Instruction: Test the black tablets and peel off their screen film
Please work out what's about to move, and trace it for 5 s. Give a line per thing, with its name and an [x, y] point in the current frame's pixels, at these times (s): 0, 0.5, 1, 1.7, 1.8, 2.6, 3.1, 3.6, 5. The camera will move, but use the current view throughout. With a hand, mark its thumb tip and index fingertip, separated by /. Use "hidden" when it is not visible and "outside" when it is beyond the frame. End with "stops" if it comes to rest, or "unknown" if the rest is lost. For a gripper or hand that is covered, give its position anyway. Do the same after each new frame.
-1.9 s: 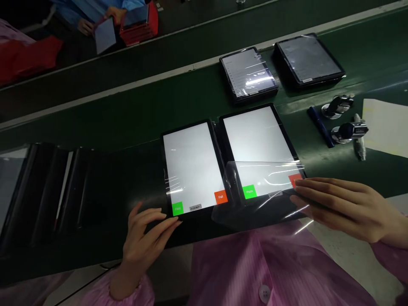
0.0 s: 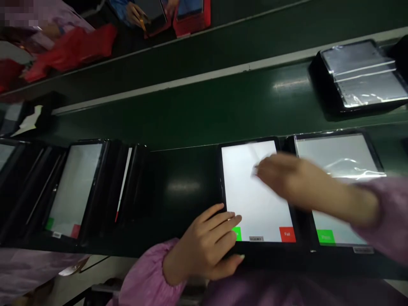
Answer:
black tablet: [344, 189] [344, 189] [344, 189] [344, 189] [344, 189] [344, 189] [339, 192] [347, 191] [354, 201]
clear screen film: [255, 183] [254, 225] [253, 274] [255, 191] [255, 191] [255, 191] [251, 192] [257, 194] [260, 196]
clear screen film: [344, 189] [344, 189] [344, 189] [344, 189] [344, 189] [344, 189] [339, 192] [347, 191] [354, 201]

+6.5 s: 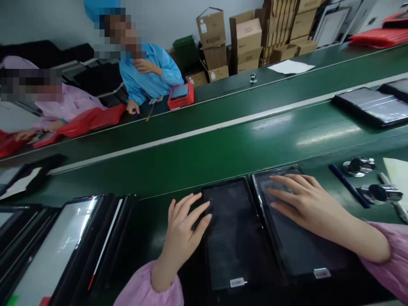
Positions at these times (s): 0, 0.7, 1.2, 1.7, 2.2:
left hand: [205, 215]/[210, 205] [212, 204]/[214, 195] [192, 195]/[192, 193] [201, 191]/[202, 182] [207, 197]/[201, 181]
right hand: [274, 202]/[266, 192] [266, 190]/[260, 184] [310, 174]/[304, 163] [301, 171]/[286, 162] [301, 184]/[288, 161]

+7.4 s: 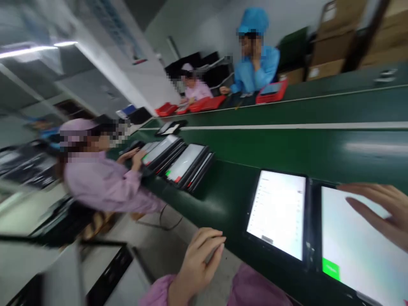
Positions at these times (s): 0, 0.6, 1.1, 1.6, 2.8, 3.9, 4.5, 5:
black tablet: [278, 212] [276, 208] [283, 185] [377, 151] stops
black tablet: hidden hidden hidden [281, 205] [281, 205] [272, 209] [282, 206] [282, 206]
clear screen film: [278, 212] [276, 208] [283, 185] [377, 151] stops
clear screen film: [363, 247] [363, 247] [363, 247] [363, 247] [323, 263] [347, 188] [350, 181] [351, 185]
left hand: [218, 243]/[227, 242] [257, 164]/[257, 164] [250, 169]/[247, 170] [283, 155]/[283, 158] unknown

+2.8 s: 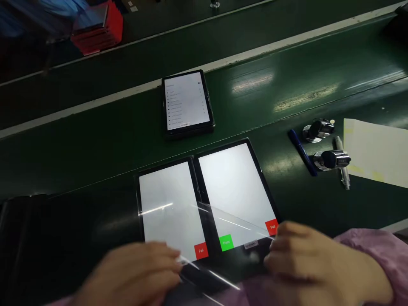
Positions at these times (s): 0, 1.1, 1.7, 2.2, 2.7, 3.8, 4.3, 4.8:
clear screen film: [223, 251] [225, 145] [225, 136] [226, 140] [236, 150] [223, 201] stops
clear screen film: [171, 212] [171, 212] [171, 212] [171, 212] [171, 212] [181, 169] [181, 166] [124, 170]
right hand: [281, 271]/[271, 281] [241, 128]/[243, 131] [241, 126]/[243, 128] [241, 130]/[243, 130] [259, 145]/[267, 148] [217, 254]/[220, 267] [218, 250]/[224, 273] [180, 223]/[184, 198]

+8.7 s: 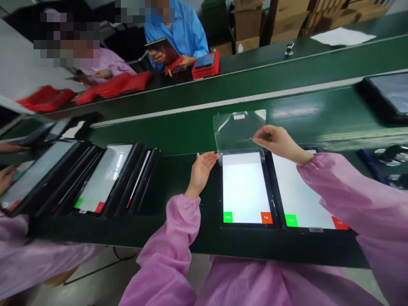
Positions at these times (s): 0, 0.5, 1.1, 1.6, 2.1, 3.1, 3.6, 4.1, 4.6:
clear screen film: [241, 136] [242, 136] [243, 188] [244, 184] stops
left hand: [199, 151]/[214, 154] [222, 209]/[232, 205] [211, 217]/[217, 208] [220, 237]/[226, 222] [226, 215]/[229, 202] [237, 155]/[234, 153] [238, 156]/[235, 154] [242, 145]/[236, 150] [234, 142]/[236, 149]
right hand: [252, 139]/[252, 142] [253, 147]/[257, 147] [260, 182]/[251, 176] [301, 234]/[287, 221] [312, 215]/[299, 203] [304, 140]/[291, 150] [303, 134]/[292, 152] [302, 135]/[291, 151] [306, 134]/[292, 149]

